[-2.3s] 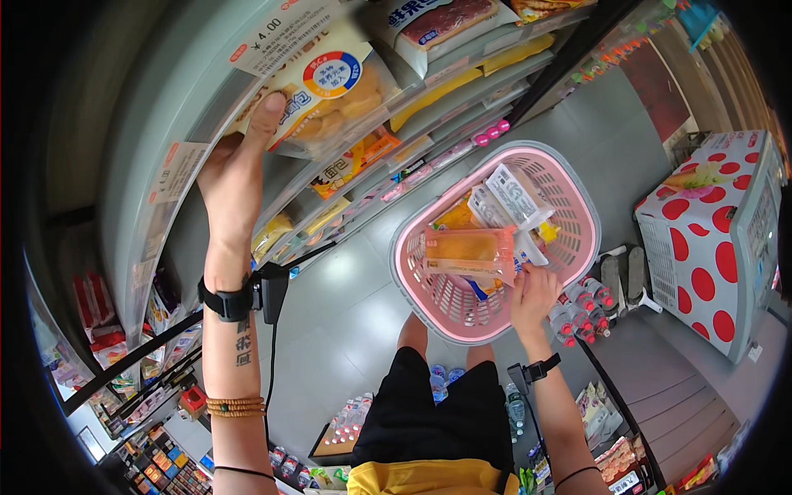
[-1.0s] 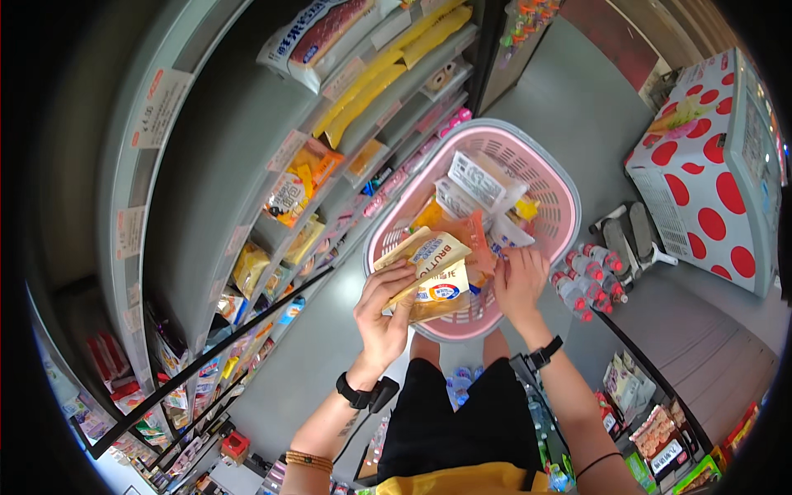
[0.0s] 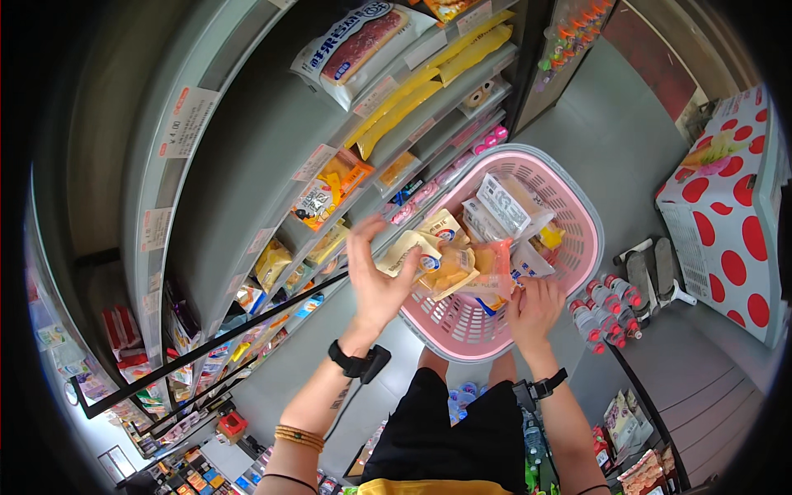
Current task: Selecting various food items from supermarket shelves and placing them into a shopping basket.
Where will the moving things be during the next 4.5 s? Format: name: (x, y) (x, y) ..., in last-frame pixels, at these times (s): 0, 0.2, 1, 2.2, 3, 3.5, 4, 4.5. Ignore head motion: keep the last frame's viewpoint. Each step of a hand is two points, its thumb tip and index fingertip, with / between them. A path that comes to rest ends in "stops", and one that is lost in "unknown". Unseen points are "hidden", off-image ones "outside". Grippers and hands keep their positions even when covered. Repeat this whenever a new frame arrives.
white and purple blueberry pastry packet: (359, 47) (359, 47) (367, 44) (486, 345) stops
left hand: (413, 250)/(385, 227) (371, 198)/(345, 172) (374, 83)/(329, 42) (484, 373)/(458, 335) (490, 369)/(467, 328) stops
right hand: (520, 291)/(523, 282) (524, 291)/(526, 283) (522, 290)/(525, 282) (524, 288)/(527, 281) (522, 286)/(532, 277) (528, 284)/(537, 276) (529, 281)/(540, 277) (529, 281)/(545, 275)

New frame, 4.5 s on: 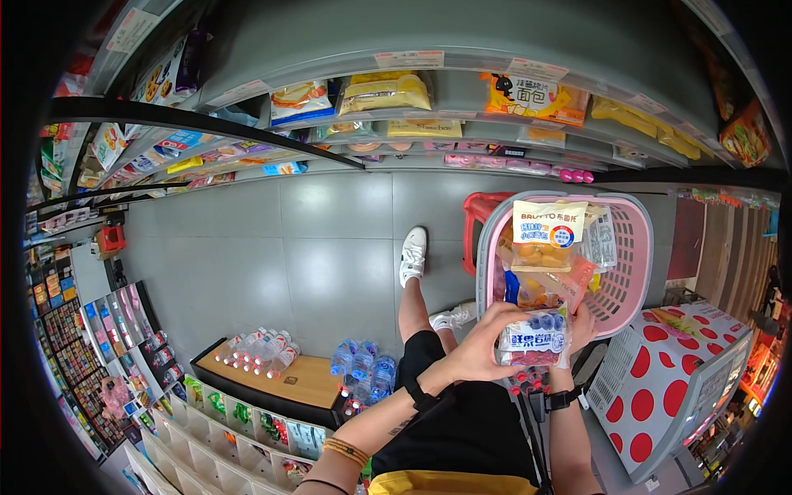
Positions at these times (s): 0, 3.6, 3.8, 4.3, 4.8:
left hand: (520, 365)/(530, 317) (519, 366)/(531, 322) (518, 366)/(529, 322) (515, 362)/(527, 315) (511, 349)/(527, 307)

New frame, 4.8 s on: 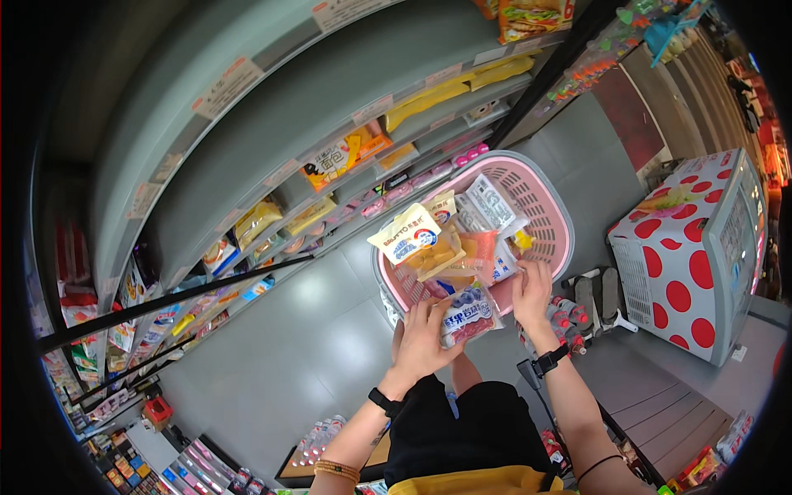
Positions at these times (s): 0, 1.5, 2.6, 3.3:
left hand: (461, 341)/(449, 303) (462, 322)/(451, 304) stops

